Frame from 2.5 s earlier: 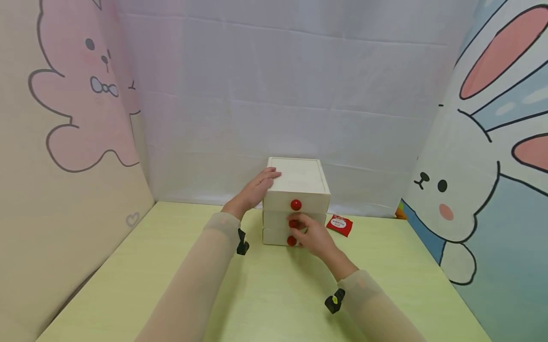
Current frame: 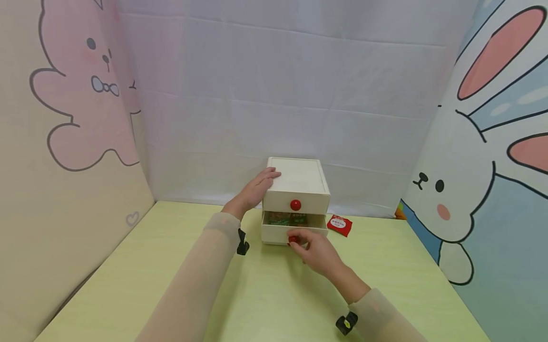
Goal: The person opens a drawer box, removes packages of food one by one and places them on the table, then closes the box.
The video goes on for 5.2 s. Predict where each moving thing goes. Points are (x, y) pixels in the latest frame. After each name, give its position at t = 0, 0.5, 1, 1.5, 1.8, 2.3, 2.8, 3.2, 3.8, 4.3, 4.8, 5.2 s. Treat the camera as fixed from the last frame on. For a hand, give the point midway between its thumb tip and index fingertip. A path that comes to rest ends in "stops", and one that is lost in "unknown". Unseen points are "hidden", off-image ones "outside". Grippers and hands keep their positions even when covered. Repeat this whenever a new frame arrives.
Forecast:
white drawer with red knob: (288, 231) (289, 234) (289, 236) (289, 239) (289, 242) (290, 246) (290, 252) (291, 257) (293, 263) stops
right hand: (287, 242) (287, 245) (288, 248) (288, 253) (288, 256) (289, 261) (289, 268) (290, 273) (291, 279) (290, 282) (292, 282) (295, 259)

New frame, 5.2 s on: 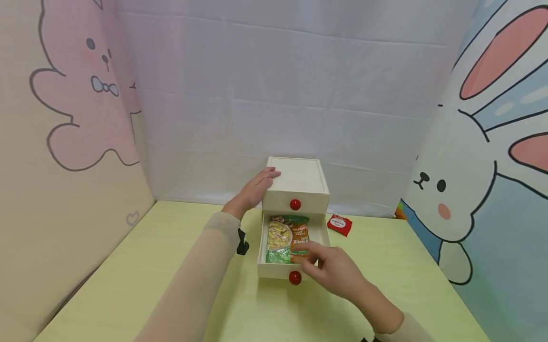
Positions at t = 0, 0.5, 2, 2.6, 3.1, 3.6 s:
green and orange food packet: (288, 239) (288, 239) (289, 236) (287, 235) (298, 232) (315, 222)
right hand: (294, 259) (297, 247) (292, 249) (297, 241) (307, 239) (323, 228)

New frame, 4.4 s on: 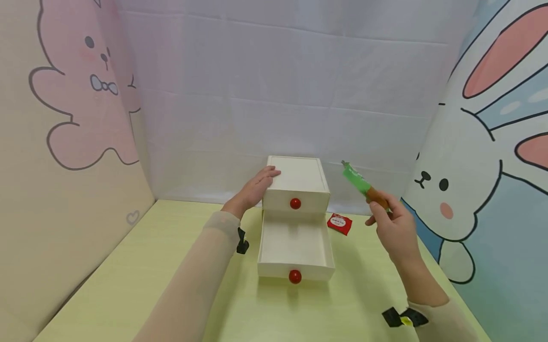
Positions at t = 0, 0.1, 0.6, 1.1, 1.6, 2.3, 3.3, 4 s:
green and orange food packet: (364, 186) (367, 186) (379, 201) (379, 217) (382, 228) (381, 229) (384, 232) (384, 232)
right hand: (369, 196) (373, 196) (383, 208) (385, 225) (383, 236) (383, 233) (338, 217) (314, 237)

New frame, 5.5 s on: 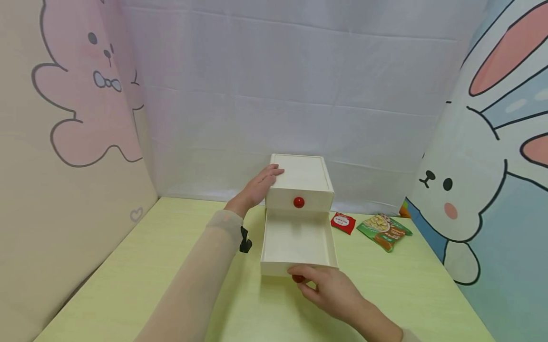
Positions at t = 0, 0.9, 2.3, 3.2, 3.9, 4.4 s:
white drawer with red knob: (297, 257) (296, 250) (297, 242) (296, 233) (295, 225) (289, 221)
right hand: (292, 280) (290, 271) (290, 261) (289, 249) (289, 239) (290, 231)

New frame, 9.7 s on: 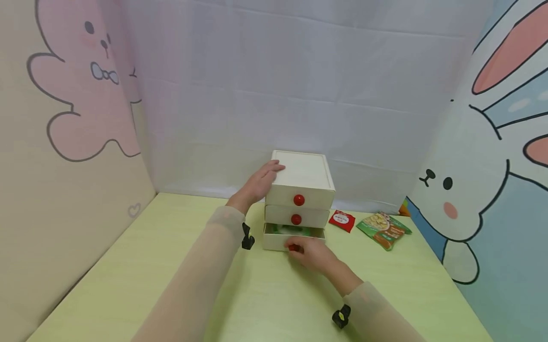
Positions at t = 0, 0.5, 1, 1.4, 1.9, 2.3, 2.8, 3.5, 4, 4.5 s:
white drawer with red knob: (288, 239) (288, 245) (289, 248) (289, 248) (288, 247) (288, 247) (288, 246) (289, 255) (290, 261) (290, 268)
right hand: (286, 251) (287, 258) (286, 262) (287, 263) (289, 260) (289, 260) (289, 259) (290, 269) (290, 275) (291, 284)

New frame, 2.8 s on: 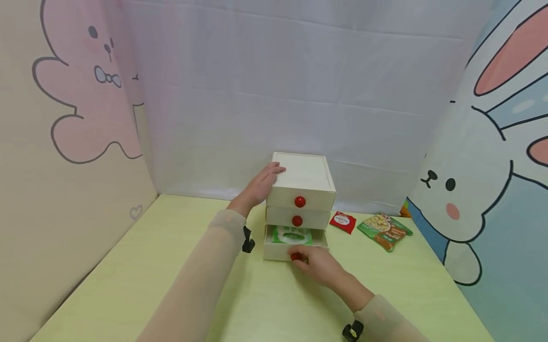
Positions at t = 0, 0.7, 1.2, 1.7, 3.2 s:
white drawer with red knob: (289, 247) (291, 257) (291, 263) (292, 269) (291, 275)
right hand: (290, 261) (291, 271) (292, 276) (292, 286) (292, 295)

